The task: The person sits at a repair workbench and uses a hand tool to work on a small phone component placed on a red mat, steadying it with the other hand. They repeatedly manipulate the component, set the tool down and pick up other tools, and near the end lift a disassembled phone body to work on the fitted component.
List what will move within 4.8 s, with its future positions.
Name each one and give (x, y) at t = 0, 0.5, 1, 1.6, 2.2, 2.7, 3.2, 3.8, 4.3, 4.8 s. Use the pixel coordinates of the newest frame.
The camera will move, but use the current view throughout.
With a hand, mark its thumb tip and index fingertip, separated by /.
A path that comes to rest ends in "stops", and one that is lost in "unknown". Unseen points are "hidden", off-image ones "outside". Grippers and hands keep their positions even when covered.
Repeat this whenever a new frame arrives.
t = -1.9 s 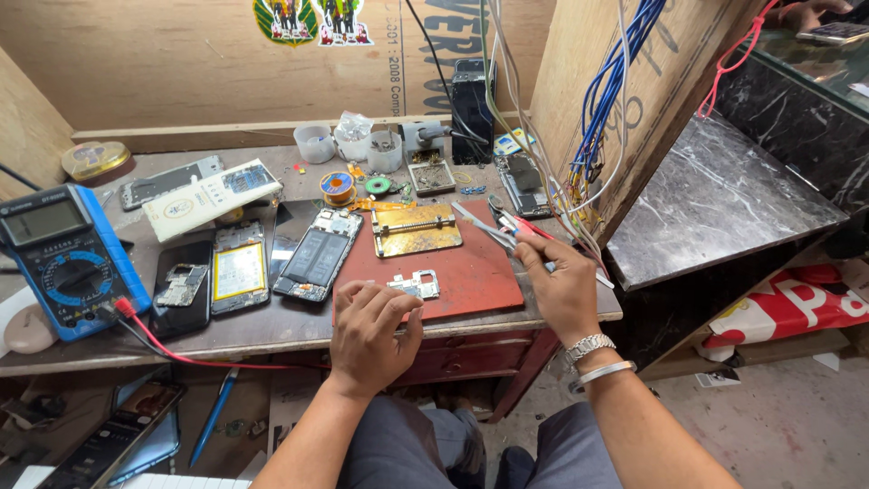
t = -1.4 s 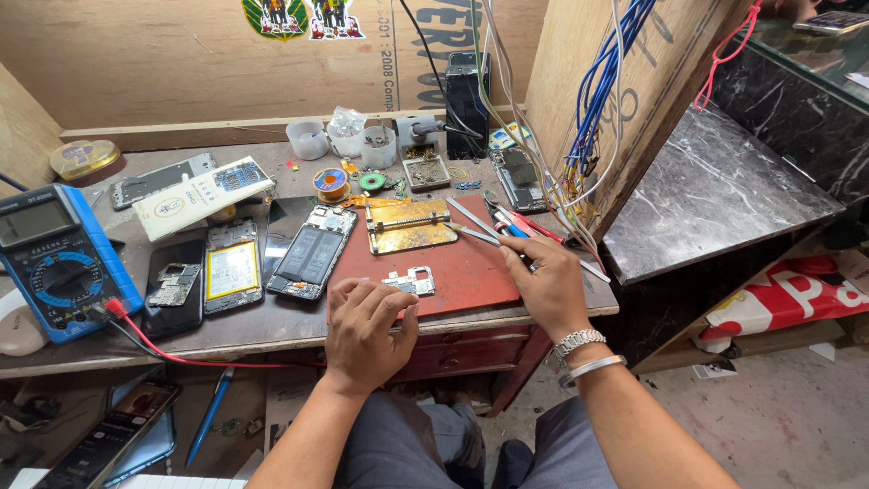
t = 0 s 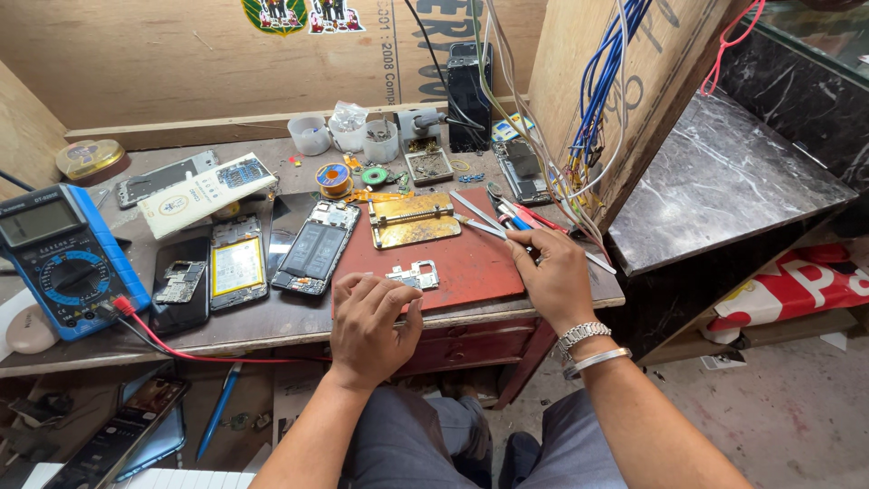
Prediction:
thin metal blade tool: (498, 232) (501, 229) (506, 240) (508, 242) (491, 259) (492, 245) (495, 251) (506, 239) stops
right hand: (511, 243)/(513, 232) (513, 240)/(518, 228) (509, 244)/(519, 244) (512, 253)/(502, 233) (497, 263)/(486, 248) (502, 256)/(493, 242) (508, 258)/(499, 247) (515, 247)/(511, 232) (509, 251)/(507, 236) (511, 252)/(504, 239)

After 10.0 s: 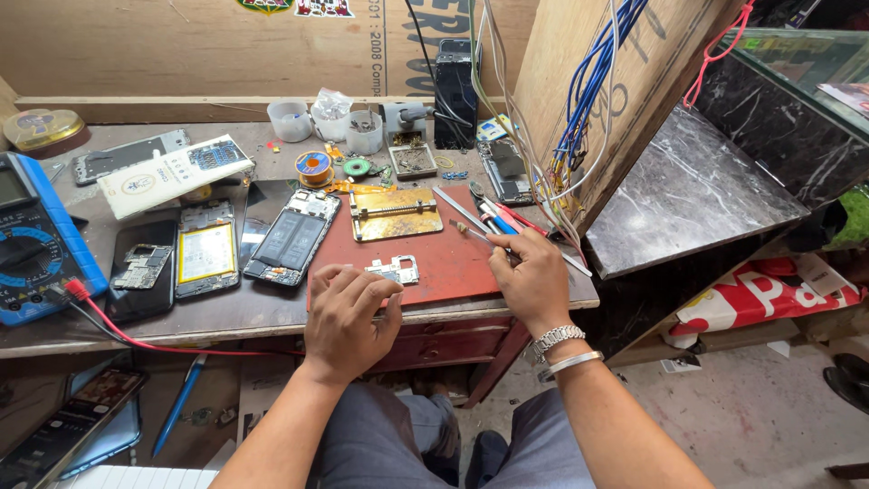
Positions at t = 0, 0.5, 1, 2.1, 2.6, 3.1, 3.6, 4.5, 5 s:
thin metal blade tool: (487, 242) (492, 242) (490, 242) (489, 244) (489, 244) (487, 243) (486, 244) (488, 248) (510, 238)
right hand: (497, 250)/(492, 238) (500, 249)/(496, 238) (496, 248)/(492, 235) (496, 249)/(491, 238) (497, 250)/(491, 239) (497, 250)/(491, 239) (496, 251)/(490, 240) (498, 255)/(493, 244) (516, 250)/(513, 241)

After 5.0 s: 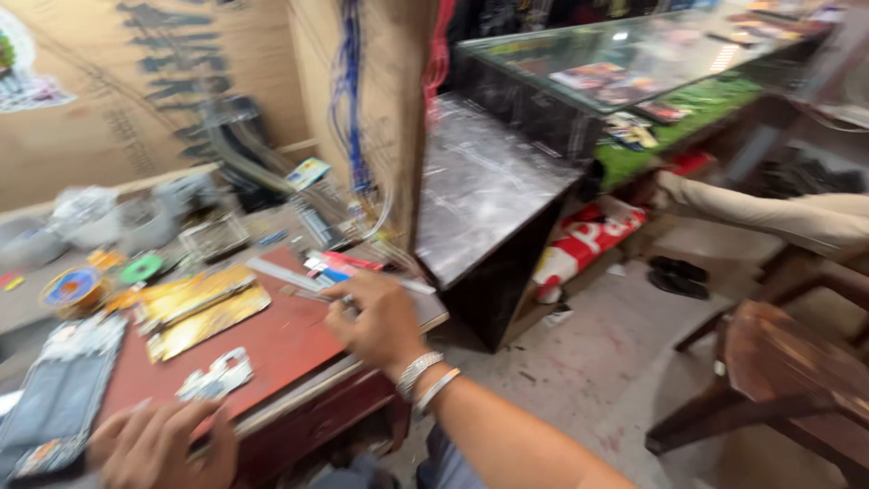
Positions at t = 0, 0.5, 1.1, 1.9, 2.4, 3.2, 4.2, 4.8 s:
thin metal blade tool: (326, 299) (321, 298) (326, 297) (343, 297) (326, 297) (325, 290) hidden (330, 295)
left hand: (216, 404)/(204, 402) (223, 395)/(211, 391) (198, 421)/(192, 418) (207, 416)/(202, 413) (332, 292)/(326, 284) (344, 276)/(337, 257) (343, 279)/(328, 266) (245, 361)/(237, 361)
right hand: (336, 309)/(332, 299) (337, 306)/(332, 297) (322, 312)/(311, 301) (341, 306)/(331, 294) (346, 304)/(345, 294) (357, 288)/(348, 282) (340, 283)/(334, 274) (338, 306)/(334, 292)

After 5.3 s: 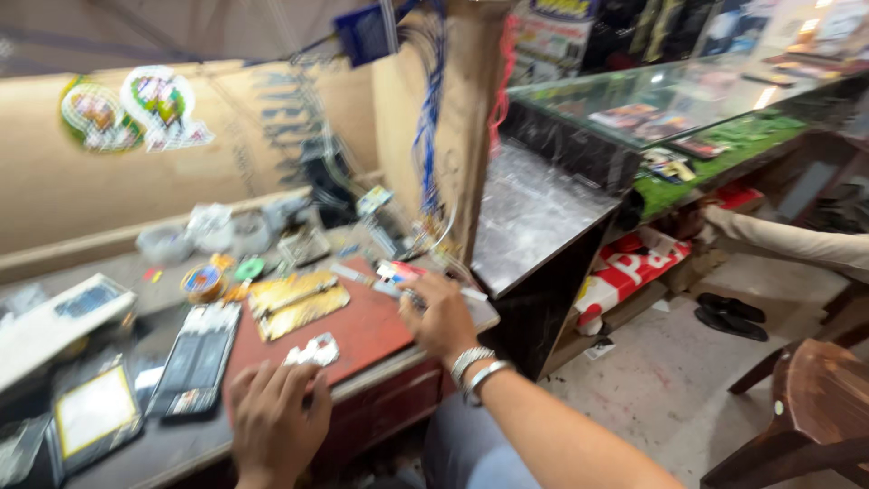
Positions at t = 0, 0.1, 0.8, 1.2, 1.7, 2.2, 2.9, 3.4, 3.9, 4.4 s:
thin metal blade tool: (396, 292) (402, 293) (391, 292) (377, 299) (373, 297) (373, 297) (373, 297) (373, 297) (373, 297) hidden
small phone circuit board: (312, 353) (312, 353) (312, 353) (312, 353) (312, 353) (312, 360) (311, 356) (313, 348) (319, 349) (345, 292)
disassembled phone body with black battery: (197, 360) (197, 360) (197, 360) (197, 360) (197, 360) (197, 360) (201, 353) (189, 335) (228, 343) (261, 336)
left hand: (322, 376)/(316, 371) (319, 377)/(310, 378) (302, 366)/(288, 350) (301, 352)/(276, 322) (293, 342)/(274, 312) (221, 343)/(166, 314) (222, 362)/(153, 320) (221, 349)/(119, 292) (244, 331)/(220, 310) (270, 323)/(237, 292)
right hand: (404, 301)/(401, 291) (401, 301)/(400, 289) (392, 297)/(385, 286) (375, 303)/(370, 286) (321, 332)/(308, 301) (311, 352)/(295, 321) (315, 343)/(302, 312) (319, 340)/(306, 305) (328, 338)/(308, 299) (362, 279)/(361, 264)

